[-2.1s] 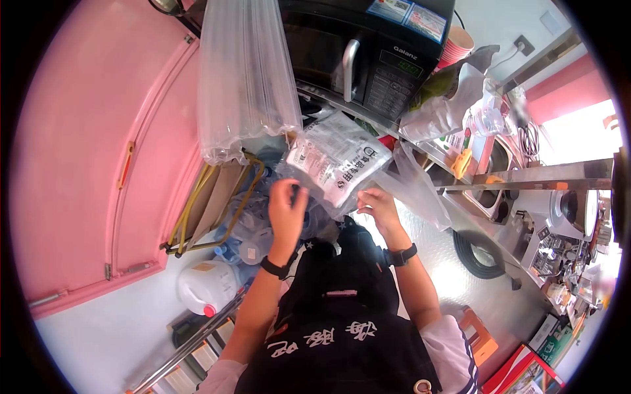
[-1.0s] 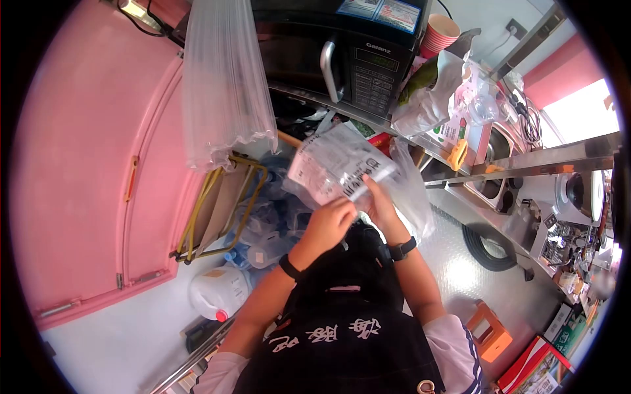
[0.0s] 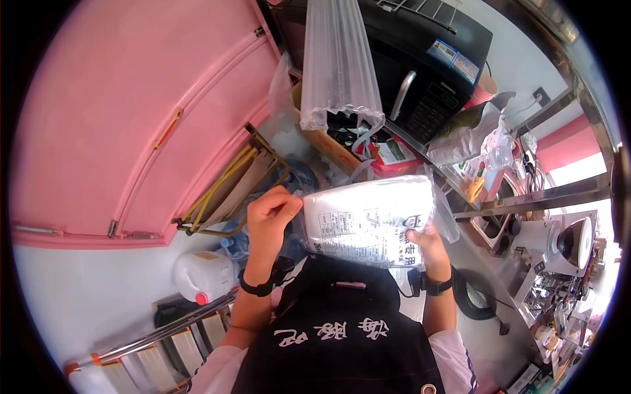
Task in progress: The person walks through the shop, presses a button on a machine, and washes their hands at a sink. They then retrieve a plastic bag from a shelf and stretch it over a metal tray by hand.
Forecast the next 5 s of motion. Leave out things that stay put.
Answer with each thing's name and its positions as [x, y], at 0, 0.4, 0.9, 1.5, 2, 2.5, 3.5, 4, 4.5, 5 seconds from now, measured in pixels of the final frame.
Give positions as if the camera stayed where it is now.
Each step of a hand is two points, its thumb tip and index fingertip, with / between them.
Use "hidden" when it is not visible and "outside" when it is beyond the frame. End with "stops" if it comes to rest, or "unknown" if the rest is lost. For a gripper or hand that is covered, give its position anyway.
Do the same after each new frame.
printed pack of plastic food bags: [367, 222] [352, 227] [331, 221] [338, 220] [353, 245] [343, 248] [300, 235] [317, 242] [310, 261] [313, 257]
left hand: [300, 199]/[301, 200] [269, 211]/[275, 211] [231, 203]/[240, 205] [346, 253]/[330, 255] [353, 254]/[347, 262] [349, 274]/[338, 279] [255, 230]/[270, 244] [216, 213]/[229, 221] [221, 223]/[225, 231] [317, 278]/[318, 265]
right hand: [405, 233]/[403, 211] [393, 233]/[391, 214] [376, 235]/[377, 216] [366, 254]/[364, 243] [362, 258]/[368, 255] [356, 263]/[360, 263] [361, 294]/[346, 253] [360, 252]/[345, 236] [360, 279]/[341, 260] [370, 291]/[360, 280]

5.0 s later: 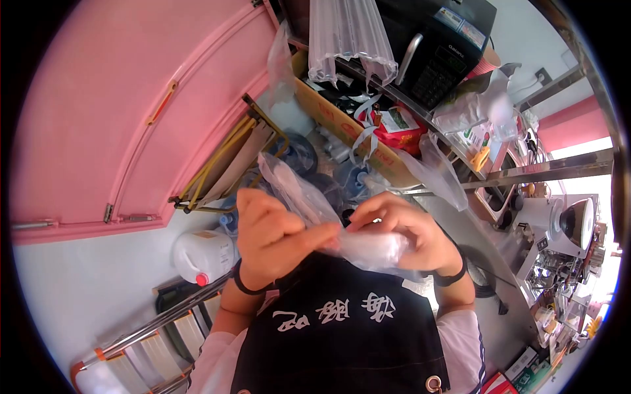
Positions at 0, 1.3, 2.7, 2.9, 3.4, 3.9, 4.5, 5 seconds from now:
printed pack of plastic food bags: [325, 217] [313, 243] [336, 243] [336, 240] [343, 231] [313, 224] [354, 242] [369, 223]
left hand: [330, 240]/[332, 223] [339, 282]/[338, 272] [323, 269]/[309, 252] [322, 266]/[309, 251] [306, 251]/[296, 242] [308, 257]/[292, 246] [340, 257]/[334, 241] [336, 206]/[325, 205]
right hand: [387, 255]/[377, 242] [380, 273]/[386, 277] [384, 244]/[383, 237] [382, 239]/[386, 234] [417, 213]/[424, 213] [343, 232]/[333, 190] [331, 300]/[325, 298] [387, 253]/[394, 249]

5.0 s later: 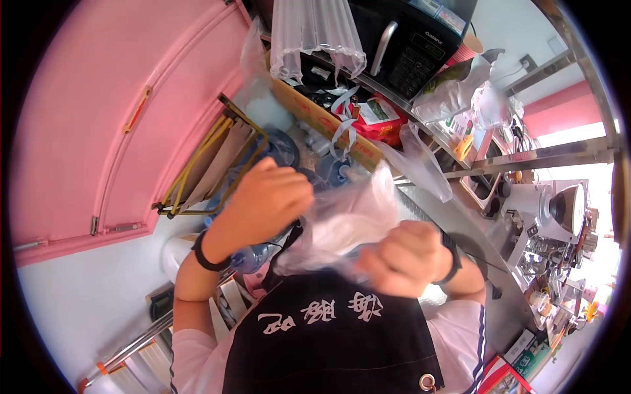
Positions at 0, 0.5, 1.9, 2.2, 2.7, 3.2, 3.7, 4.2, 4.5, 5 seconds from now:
printed pack of plastic food bags: [343, 225] [334, 208] [347, 123] [345, 107] [338, 89] [353, 78] [352, 84] [333, 97] [328, 99] [323, 100]
single clear plastic bag: hidden hidden hidden hidden hidden hidden [325, 102] [343, 124] [345, 148] [335, 164]
left hand: [309, 208]/[297, 207] [294, 198]/[276, 206] [309, 117]/[310, 125] [319, 89]/[314, 97] [314, 70]/[312, 66] [317, 77]/[315, 68] [328, 107]/[319, 88] [306, 102]/[307, 95] [327, 141]/[335, 137] [350, 223]/[350, 225]
right hand: [364, 255]/[370, 252] [373, 227]/[372, 215] [363, 137]/[361, 135] [351, 124]/[357, 126] [340, 97]/[344, 97] [355, 75]/[356, 75] [364, 64]/[366, 64] [327, 125]/[337, 93] [347, 110]/[332, 97] [335, 107]/[330, 105]

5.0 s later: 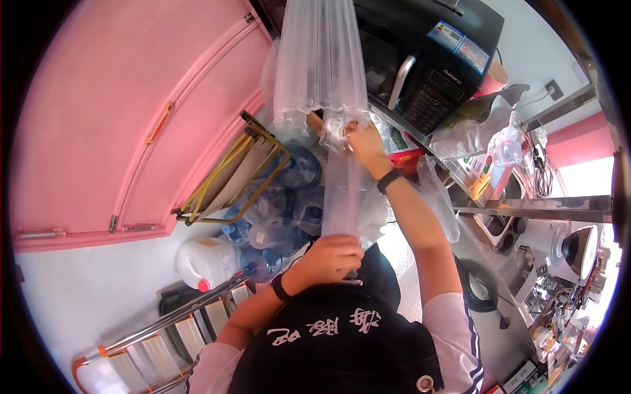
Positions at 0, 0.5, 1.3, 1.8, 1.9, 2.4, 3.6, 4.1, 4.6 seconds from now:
printed pack of plastic food bags: [340, 130] [343, 130] [357, 142] [367, 134] [366, 128] [361, 129] [362, 122] [362, 122] hidden
single clear plastic bag: [343, 202] [238, 261] [327, 196] [336, 192] [339, 187] [295, 181] [272, 345] outside outside
left hand: [352, 260]/[351, 263] [155, 295]/[163, 303] [328, 160]/[330, 168] [357, 126]/[355, 120] [354, 121]/[350, 118] [239, 202]/[232, 197] [292, 379]/[279, 369] outside outside
right hand: [352, 137]/[348, 134] [360, 135]/[353, 130] [365, 132]/[364, 119] [381, 127]/[383, 118] [385, 136]/[387, 129] [363, 141]/[361, 126] [237, 292]/[242, 307] [310, 377]/[314, 379] outside

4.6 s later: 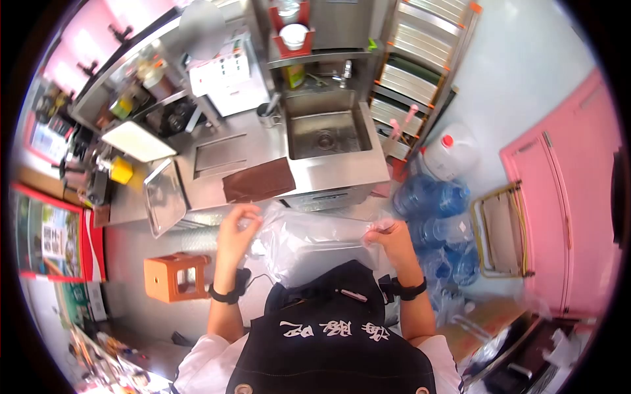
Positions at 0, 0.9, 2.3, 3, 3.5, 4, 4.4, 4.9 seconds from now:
single clear plastic bag: [314, 244] [305, 264] [154, 283] [125, 242] [125, 255] [127, 258] [128, 255] [117, 268]
left hand: [263, 221]/[260, 210] [300, 266]/[297, 268] [151, 275]/[154, 279] [127, 259]/[123, 261] [114, 275]/[115, 265] [116, 283]/[117, 268] [118, 286]/[108, 266] [120, 296]/[104, 277]
right hand: [367, 233]/[369, 232] [298, 257]/[291, 254] [147, 282]/[136, 263] [120, 214]/[120, 210] [139, 222]/[135, 226] [147, 222]/[139, 226] [150, 229]/[144, 221] [172, 227]/[172, 226]

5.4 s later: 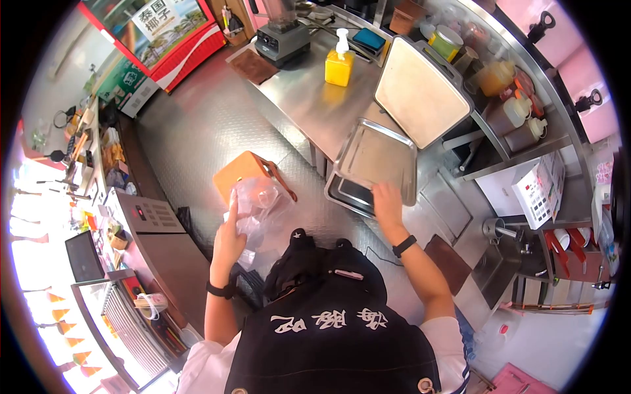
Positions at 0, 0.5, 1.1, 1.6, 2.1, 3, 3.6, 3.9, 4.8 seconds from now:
single clear plastic bag: [258, 205] [270, 186] [292, 173] [284, 169] [303, 153] [312, 145] [351, 133] [306, 156] [344, 143]
shallow rectangular metal tray: [378, 162] [419, 130] [403, 233] [373, 213] [390, 183] [398, 222] [382, 223] [394, 204] [420, 184]
left hand: [238, 234]/[232, 189] [246, 189]/[257, 145] [263, 164]/[293, 120] [276, 160]/[332, 128] [306, 171]/[355, 121] [321, 105]/[356, 94] [337, 123]/[385, 113] [322, 138]/[368, 112] [338, 138]/[336, 124]
right hand: [377, 193]/[376, 187] [451, 177]/[451, 174] [471, 236]/[482, 238] [458, 213]/[468, 217] [434, 220]/[439, 223] [424, 265]/[430, 273] [425, 253]/[431, 258] [436, 238]/[441, 244] [458, 218]/[471, 221]

